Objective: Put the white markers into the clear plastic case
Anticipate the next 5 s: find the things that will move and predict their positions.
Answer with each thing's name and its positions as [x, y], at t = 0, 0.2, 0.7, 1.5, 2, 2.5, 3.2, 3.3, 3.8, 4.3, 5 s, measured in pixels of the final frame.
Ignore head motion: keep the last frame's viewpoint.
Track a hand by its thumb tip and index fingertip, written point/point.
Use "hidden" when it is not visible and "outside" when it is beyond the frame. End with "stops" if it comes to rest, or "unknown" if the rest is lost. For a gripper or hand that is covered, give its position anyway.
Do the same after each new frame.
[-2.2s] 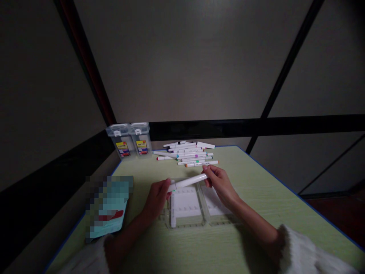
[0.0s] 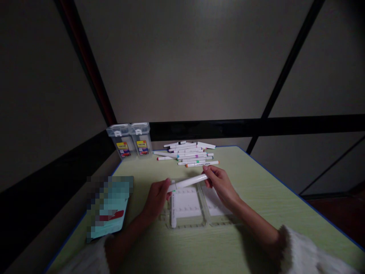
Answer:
left hand: [171, 178]/[168, 196] [171, 178]/[169, 196] [170, 178]/[169, 196] [170, 178]/[168, 190] [170, 179]/[170, 177] [172, 181]/[172, 180] [170, 178]/[168, 193] [170, 178]/[167, 192] [170, 178]/[168, 192] [169, 178]/[168, 193] [169, 178]/[167, 197]

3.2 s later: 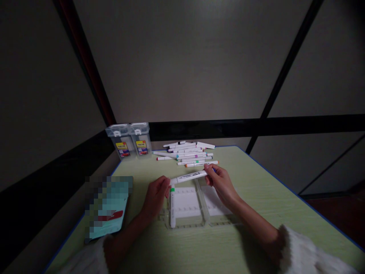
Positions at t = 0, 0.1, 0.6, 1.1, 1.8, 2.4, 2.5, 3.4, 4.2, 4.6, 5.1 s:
left hand: [170, 178]/[167, 193] [169, 178]/[167, 192] [169, 178]/[167, 192] [169, 178]/[167, 193] [169, 178]/[167, 197] [169, 177]/[168, 196] [169, 177]/[168, 196] [170, 177]/[168, 196] [169, 177]/[168, 195] [168, 177]/[168, 193] [173, 182]/[174, 177]

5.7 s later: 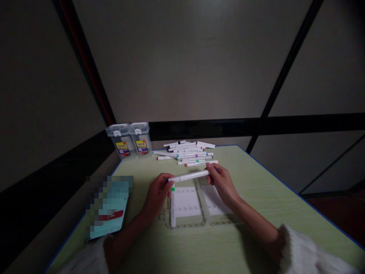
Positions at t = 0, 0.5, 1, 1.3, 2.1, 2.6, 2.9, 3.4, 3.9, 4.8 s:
left hand: [173, 181]/[174, 180] [171, 179]/[171, 187] [170, 178]/[167, 193] [170, 178]/[167, 193] [168, 178]/[168, 196] [170, 177]/[171, 186] [177, 185]/[173, 180] [176, 184]/[173, 183] [175, 182]/[173, 186] [173, 180]/[170, 194]

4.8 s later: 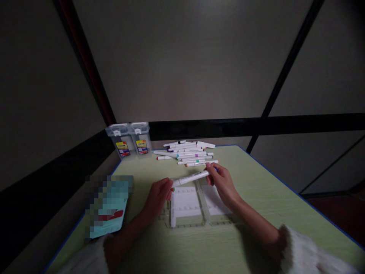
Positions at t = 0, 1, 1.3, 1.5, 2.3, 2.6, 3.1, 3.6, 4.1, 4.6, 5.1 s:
left hand: [173, 180]/[169, 194] [172, 179]/[172, 187] stops

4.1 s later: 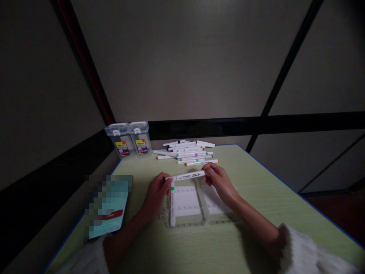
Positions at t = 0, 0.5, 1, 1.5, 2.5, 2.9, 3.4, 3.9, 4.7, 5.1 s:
left hand: [172, 179]/[171, 185] [172, 178]/[171, 185] [171, 178]/[170, 184] [171, 178]/[170, 184] [171, 178]/[170, 185] [170, 178]/[167, 189] [169, 176]/[167, 194] [170, 175]/[168, 194] [173, 180]/[172, 185] [173, 181]/[173, 182]

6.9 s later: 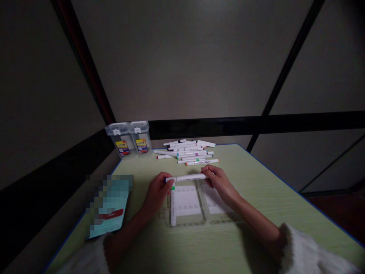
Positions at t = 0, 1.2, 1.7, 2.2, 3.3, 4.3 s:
left hand: [174, 180]/[172, 183] [174, 180]/[172, 183] [174, 180]/[172, 182] [173, 179]/[172, 182] [173, 179]/[172, 182] [167, 172]/[168, 183]

